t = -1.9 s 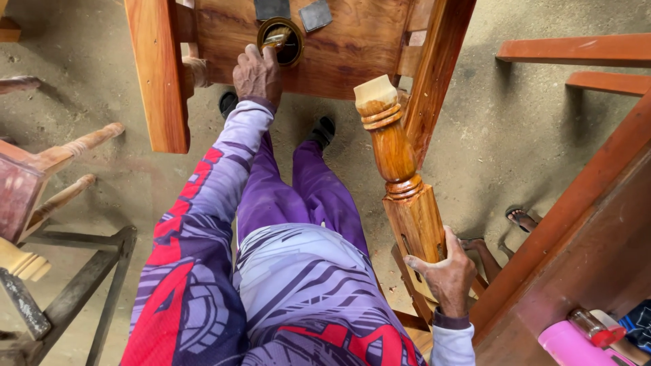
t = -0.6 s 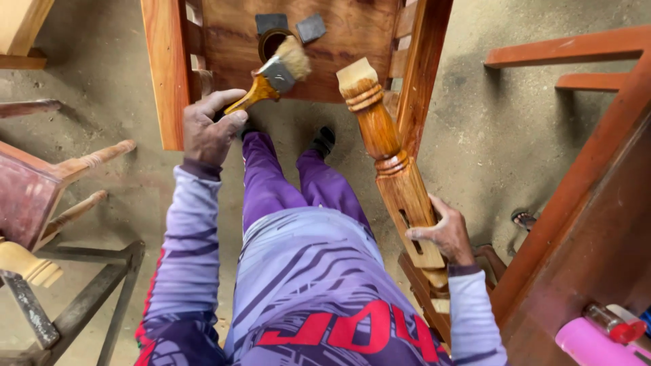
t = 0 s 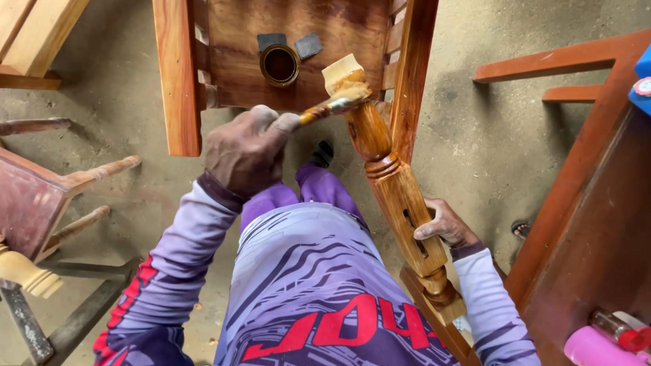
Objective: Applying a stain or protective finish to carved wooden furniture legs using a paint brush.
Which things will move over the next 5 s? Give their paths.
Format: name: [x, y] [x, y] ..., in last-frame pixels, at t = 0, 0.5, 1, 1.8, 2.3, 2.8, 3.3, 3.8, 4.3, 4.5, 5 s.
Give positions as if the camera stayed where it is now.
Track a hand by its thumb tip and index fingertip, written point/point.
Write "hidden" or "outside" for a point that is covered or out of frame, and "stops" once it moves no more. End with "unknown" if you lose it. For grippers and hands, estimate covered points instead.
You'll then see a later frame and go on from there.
paint brush with amber handle: [317, 112] [322, 119] [318, 115] [318, 139] [326, 103] [324, 117] [322, 120] [318, 98] [303, 76] [303, 98] [298, 105]
varnished carved wooden leg: [409, 216] [409, 223] [412, 231] [402, 240] [405, 208] [413, 195] [412, 200] [411, 196] [410, 203] [406, 210] [408, 228]
left hand: [279, 133]/[292, 118] [283, 144]/[293, 125] [282, 145]/[290, 127] [274, 153]/[280, 138] [287, 125]/[295, 114] [297, 149]/[297, 141] [292, 146]/[297, 135] [300, 113]/[294, 107] [272, 80]/[278, 83] [271, 104]/[277, 89] [261, 112]/[270, 92]
right hand: [419, 236]/[402, 207] [430, 237]/[397, 200] [438, 242]/[385, 227] [427, 251]/[388, 217] [402, 234]/[418, 190] [403, 219]/[431, 182] [403, 222]/[428, 183] [404, 218]/[432, 181] [405, 228]/[426, 187] [405, 232]/[413, 193] [426, 244]/[401, 219]

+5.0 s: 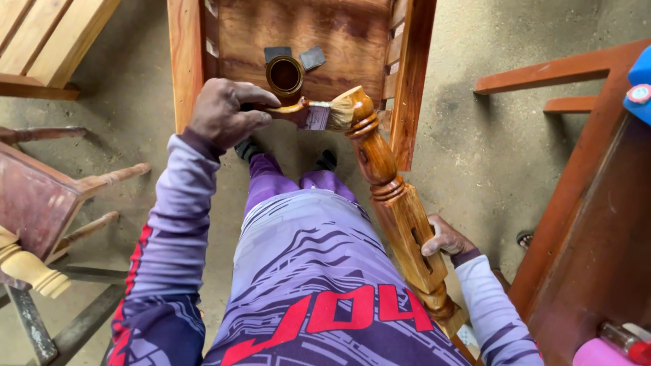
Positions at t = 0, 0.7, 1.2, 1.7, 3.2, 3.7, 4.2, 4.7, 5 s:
paint brush with amber handle: [299, 113] [309, 110] [320, 105] [332, 104] [336, 140] [335, 143] [328, 145] [321, 148] [286, 123]
varnished carved wooden leg: [411, 236] [408, 245] [414, 234] [422, 210] [445, 205] [449, 202] stops
left hand: [264, 119]/[272, 100] [285, 117]/[289, 104] [287, 121]/[291, 105] [314, 98]/[315, 89] [332, 130]/[317, 119] [337, 123]/[321, 104] [336, 129]/[327, 114] [327, 119]/[321, 105] [276, 106]/[263, 97]
right hand: [428, 251]/[404, 227] [426, 257]/[395, 219] [427, 252]/[404, 228] [415, 232]/[441, 196] [449, 222]/[460, 190] [456, 219]/[460, 191] [458, 213]/[462, 185] [460, 212]/[460, 183] [460, 206]/[466, 185]

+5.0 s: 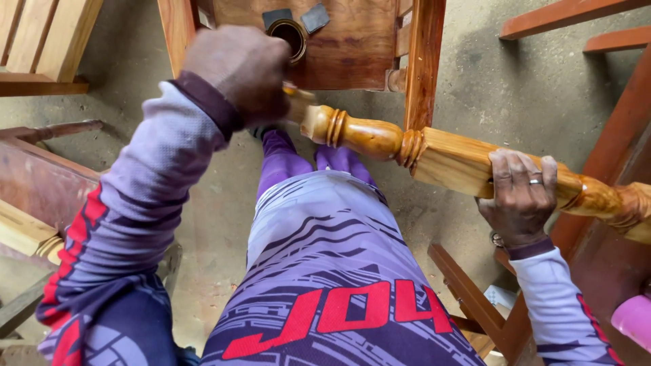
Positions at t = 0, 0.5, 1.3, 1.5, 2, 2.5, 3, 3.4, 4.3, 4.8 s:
paint brush with amber handle: [292, 100] [297, 109] [304, 93] [307, 89] [299, 92] [323, 110] [314, 109] [318, 99] [279, 100] [300, 112]
varnished carved wooden leg: [480, 169] [469, 170] [471, 171] [473, 171] [473, 174] [464, 173] [467, 176] [505, 161] [571, 168] [558, 157]
left hand: [279, 81]/[265, 72] [281, 124]/[270, 131] [278, 97]/[276, 93] [275, 91]/[276, 88] [271, 98]/[271, 87] [301, 109]/[288, 119] [292, 107]/[284, 110] [308, 93]/[306, 90] [270, 86]/[270, 75] [298, 80]/[293, 77]
right hand: [489, 177]/[497, 154] [477, 181]/[497, 153] [465, 190]/[494, 157] [465, 190]/[498, 160] [463, 199]/[490, 162] [455, 200]/[483, 164] [461, 190]/[492, 160] [525, 174]/[526, 151] [564, 179]/[587, 172] [565, 173]/[578, 163]

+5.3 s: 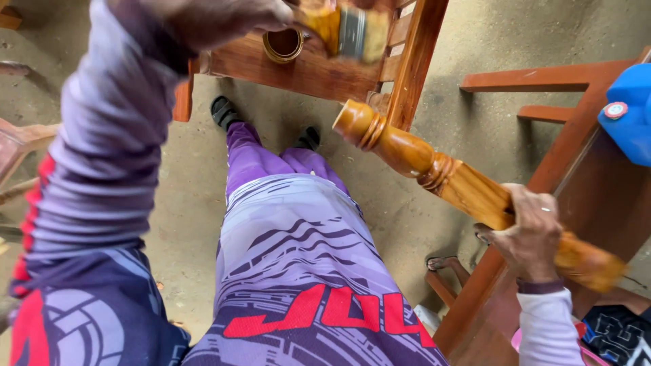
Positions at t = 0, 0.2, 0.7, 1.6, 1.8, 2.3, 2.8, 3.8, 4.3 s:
paint brush with amber handle: [304, 72] [301, 49] [203, 66] outside outside outside outside outside outside
varnished carved wooden leg: [483, 199] [437, 226] [378, 219] [300, 160] [263, 84] outside outside outside outside
right hand: [474, 224]/[502, 188] [442, 245]/[439, 201] [386, 165]/[355, 162] [293, 132]/[261, 137] [278, 82]/[251, 66] outside outside outside [29, 94]/outside

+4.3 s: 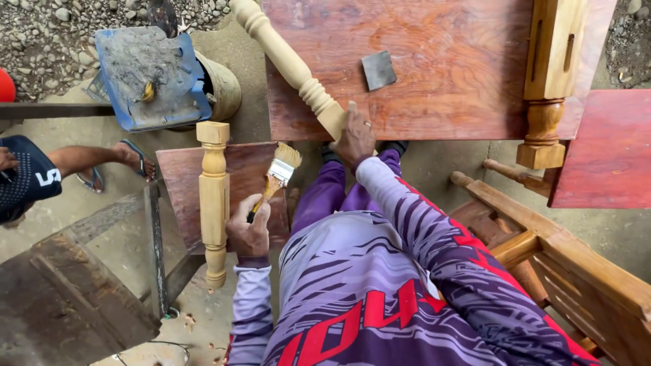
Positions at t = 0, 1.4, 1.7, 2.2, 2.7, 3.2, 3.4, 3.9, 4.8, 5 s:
paint brush with amber handle: [273, 184] [386, 215] [473, 240] [547, 276] [530, 221] [524, 193] [506, 187] [492, 194] [558, 187] [597, 182]
pale unfinished turned wooden leg: [308, 88] [514, 273] [587, 351] outside outside [631, 271] [605, 235] [555, 208] [646, 214] outside
open tin can of varnish: [575, 234] [575, 234] [575, 234] [575, 234] [575, 234] [575, 234] [575, 234] [568, 199] outside outside
left hand: [265, 203]/[260, 195] [392, 237]/[390, 238] [463, 250]/[462, 258] [539, 280]/[526, 278] [526, 243]/[519, 232] [529, 206]/[519, 202] [512, 197]/[503, 196] [498, 200]/[497, 199] [566, 199]/[560, 199] [595, 197]/[600, 193]
right hand: [328, 143]/[351, 99] [440, 319]/[447, 278] outside/[501, 361] outside outside [575, 331]/[557, 315] [549, 291]/[538, 275] [517, 267]/[516, 247] [574, 272]/[577, 248] [605, 270]/[616, 240]

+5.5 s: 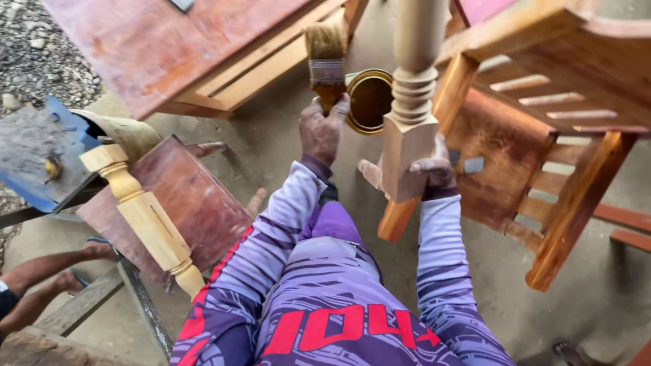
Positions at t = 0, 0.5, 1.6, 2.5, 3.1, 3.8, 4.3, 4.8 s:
paint brush with amber handle: [328, 85] [275, 115] [325, 89] hidden hidden [326, 79] [352, 84] [353, 83]
pale unfinished turned wooden leg: [415, 73] [340, 66] [492, 121] [463, 119] [446, 124] [458, 107] [453, 113] [442, 105]
open tin can of varnish: [370, 101] [325, 112] [365, 74] stops
left hand: [342, 93]/[341, 92] [292, 117]/[294, 110] [304, 109]/[299, 104] [324, 53]/[321, 51] [322, 51]/[318, 53] [310, 99]/[307, 100] [346, 106]/[342, 97] [345, 108]/[337, 101]
right hand: [416, 165]/[410, 126] [385, 151]/[363, 119] [489, 217]/[508, 172] [478, 212]/[506, 167] [478, 215]/[504, 165] [495, 202]/[518, 150] [480, 200]/[499, 153] [476, 188]/[487, 146]

